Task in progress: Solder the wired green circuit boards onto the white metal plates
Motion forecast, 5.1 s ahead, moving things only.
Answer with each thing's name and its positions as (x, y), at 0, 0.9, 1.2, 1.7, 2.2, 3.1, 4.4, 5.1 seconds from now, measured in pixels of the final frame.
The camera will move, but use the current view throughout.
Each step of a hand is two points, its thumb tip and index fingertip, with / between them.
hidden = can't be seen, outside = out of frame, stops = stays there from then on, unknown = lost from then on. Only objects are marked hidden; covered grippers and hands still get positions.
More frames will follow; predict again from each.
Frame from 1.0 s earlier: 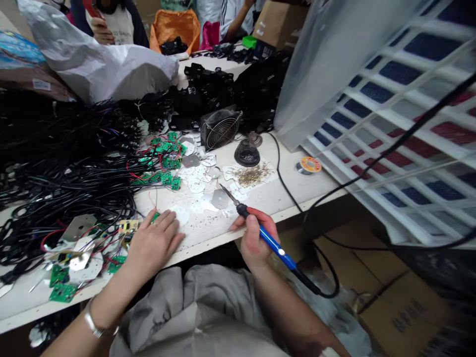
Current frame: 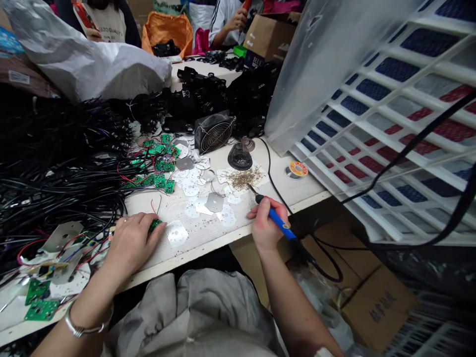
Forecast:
blue soldering iron: (275, 217) (232, 249) (228, 250) (226, 257) (223, 260) (199, 257) (225, 257) (228, 257)
left hand: (163, 224)/(157, 222) (166, 235)/(166, 241) (164, 237)/(168, 242) (165, 239)/(168, 245) (166, 239)/(168, 245) (168, 235)/(172, 237) stops
right hand: (265, 198)/(264, 200) (213, 234)/(210, 234) (209, 237)/(205, 236) (204, 245)/(202, 246) (201, 246)/(197, 248) (184, 246)/(183, 237) (204, 245)/(201, 247) (207, 244)/(204, 245)

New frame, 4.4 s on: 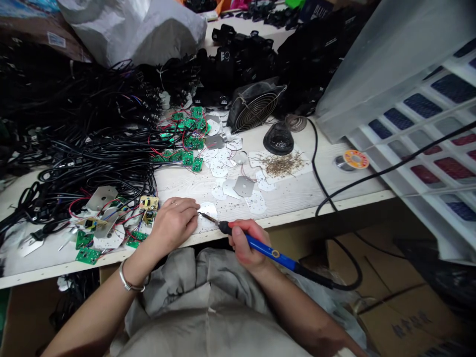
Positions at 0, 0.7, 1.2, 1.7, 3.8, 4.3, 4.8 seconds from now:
blue soldering iron: (255, 243) (257, 243) (259, 239) (232, 237) (229, 233) (231, 234) (232, 236)
left hand: (195, 213)/(200, 216) (195, 213)/(199, 216) (196, 213)/(198, 216) (87, 182)/(89, 181) unknown
right hand: (232, 227)/(228, 229) (236, 227)/(230, 228) (241, 222)/(236, 215) (217, 224)/(215, 217) (220, 223)/(213, 216) unknown

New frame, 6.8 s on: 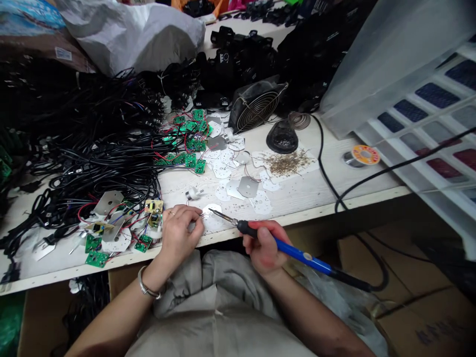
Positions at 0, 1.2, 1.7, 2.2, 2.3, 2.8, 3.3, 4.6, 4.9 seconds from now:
blue soldering iron: (279, 244) (268, 245) (274, 244) (266, 248) (266, 248) (262, 247) (268, 245) (230, 224) (232, 233)
white metal plate: (213, 216) (213, 216) (213, 216) (213, 216) (213, 216) (213, 216) (213, 216) (112, 244) (87, 261)
left hand: (198, 217)/(199, 224) (198, 217)/(198, 224) (202, 217)/(202, 221) (199, 218)/(200, 224) (199, 218)/(200, 224) (198, 218)/(200, 225) (199, 218)/(200, 225) (110, 229)/(112, 237) (89, 237)/(102, 240)
right hand: (260, 226)/(248, 227) (248, 228)/(238, 230) (256, 226)/(245, 224) (244, 231)/(236, 231) (244, 231)/(236, 231) (240, 232)/(233, 232) (248, 229)/(239, 228) (221, 212)/(212, 205) (220, 225)/(214, 216)

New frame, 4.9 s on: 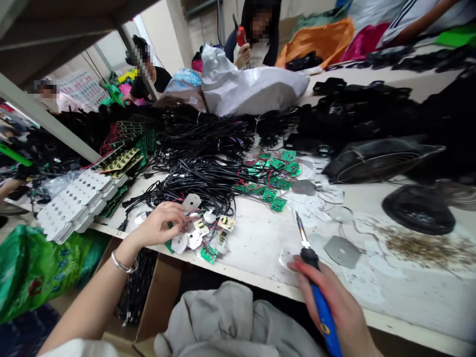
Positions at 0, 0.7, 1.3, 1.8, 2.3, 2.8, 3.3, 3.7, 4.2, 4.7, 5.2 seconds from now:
blue soldering iron: (318, 297) (359, 311) (359, 305) (306, 282) (326, 293) (406, 352) (385, 341) (379, 339) (379, 342) (382, 342) (396, 339)
white metal plate: (289, 261) (293, 261) (302, 268) (280, 261) (288, 262) (293, 261) stops
left hand: (182, 225)/(187, 231) (284, 204)/(272, 204) (294, 239)/(293, 239) (265, 250)/(257, 257) (272, 255)/(273, 260) (269, 252)/(273, 259) stops
right hand: (301, 278)/(297, 264) (336, 283)/(338, 272) (334, 277)/(344, 266) (299, 265)/(284, 248) (302, 271)/(300, 255) (362, 305)/(334, 291) (346, 298)/(323, 287) (340, 297)/(320, 289) (341, 299)/(320, 290) (342, 298)/(322, 289) (355, 289)/(325, 283)

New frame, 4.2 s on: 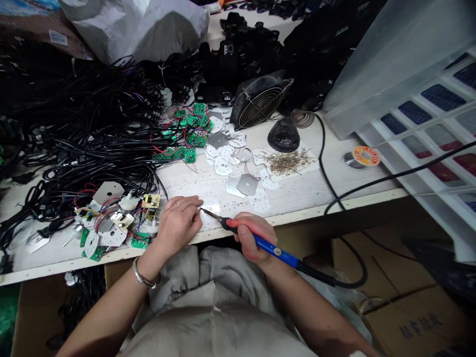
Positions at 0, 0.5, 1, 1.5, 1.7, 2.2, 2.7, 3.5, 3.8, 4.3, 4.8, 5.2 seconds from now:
blue soldering iron: (260, 241) (262, 239) (269, 232) (345, 226) (353, 220) (339, 213) (333, 221) (230, 238) (258, 246) (260, 245) (256, 245) (261, 241)
right hand: (240, 224)/(227, 225) (241, 222)/(229, 224) (248, 211)/(234, 216) (331, 198)/(322, 198) (340, 190)/(330, 193) (324, 186)/(318, 187) (314, 195)/(312, 194) (211, 225)/(206, 217) (239, 232)/(228, 216) (236, 226)/(229, 230) (233, 227)/(226, 232) (236, 223)/(232, 224)

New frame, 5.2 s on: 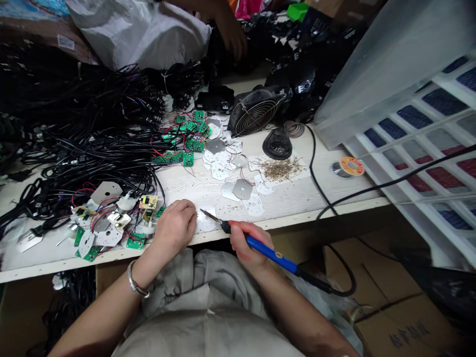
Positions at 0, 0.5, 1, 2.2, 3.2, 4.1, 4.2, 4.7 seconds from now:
blue soldering iron: (254, 243) (233, 242) (252, 242) (270, 238) (265, 252) (260, 251) stops
small white motor with wires: hidden hidden hidden (207, 151) (185, 192) stops
left hand: (193, 214)/(197, 217) (193, 214)/(193, 217) (217, 156)/(219, 157) (214, 137)/(209, 141) (195, 217)/(197, 222) stops
right hand: (231, 225)/(227, 226) (218, 225)/(215, 213) (236, 223)/(239, 217) (257, 221)/(260, 215) (249, 236)/(238, 236) (241, 233)/(230, 236) stops

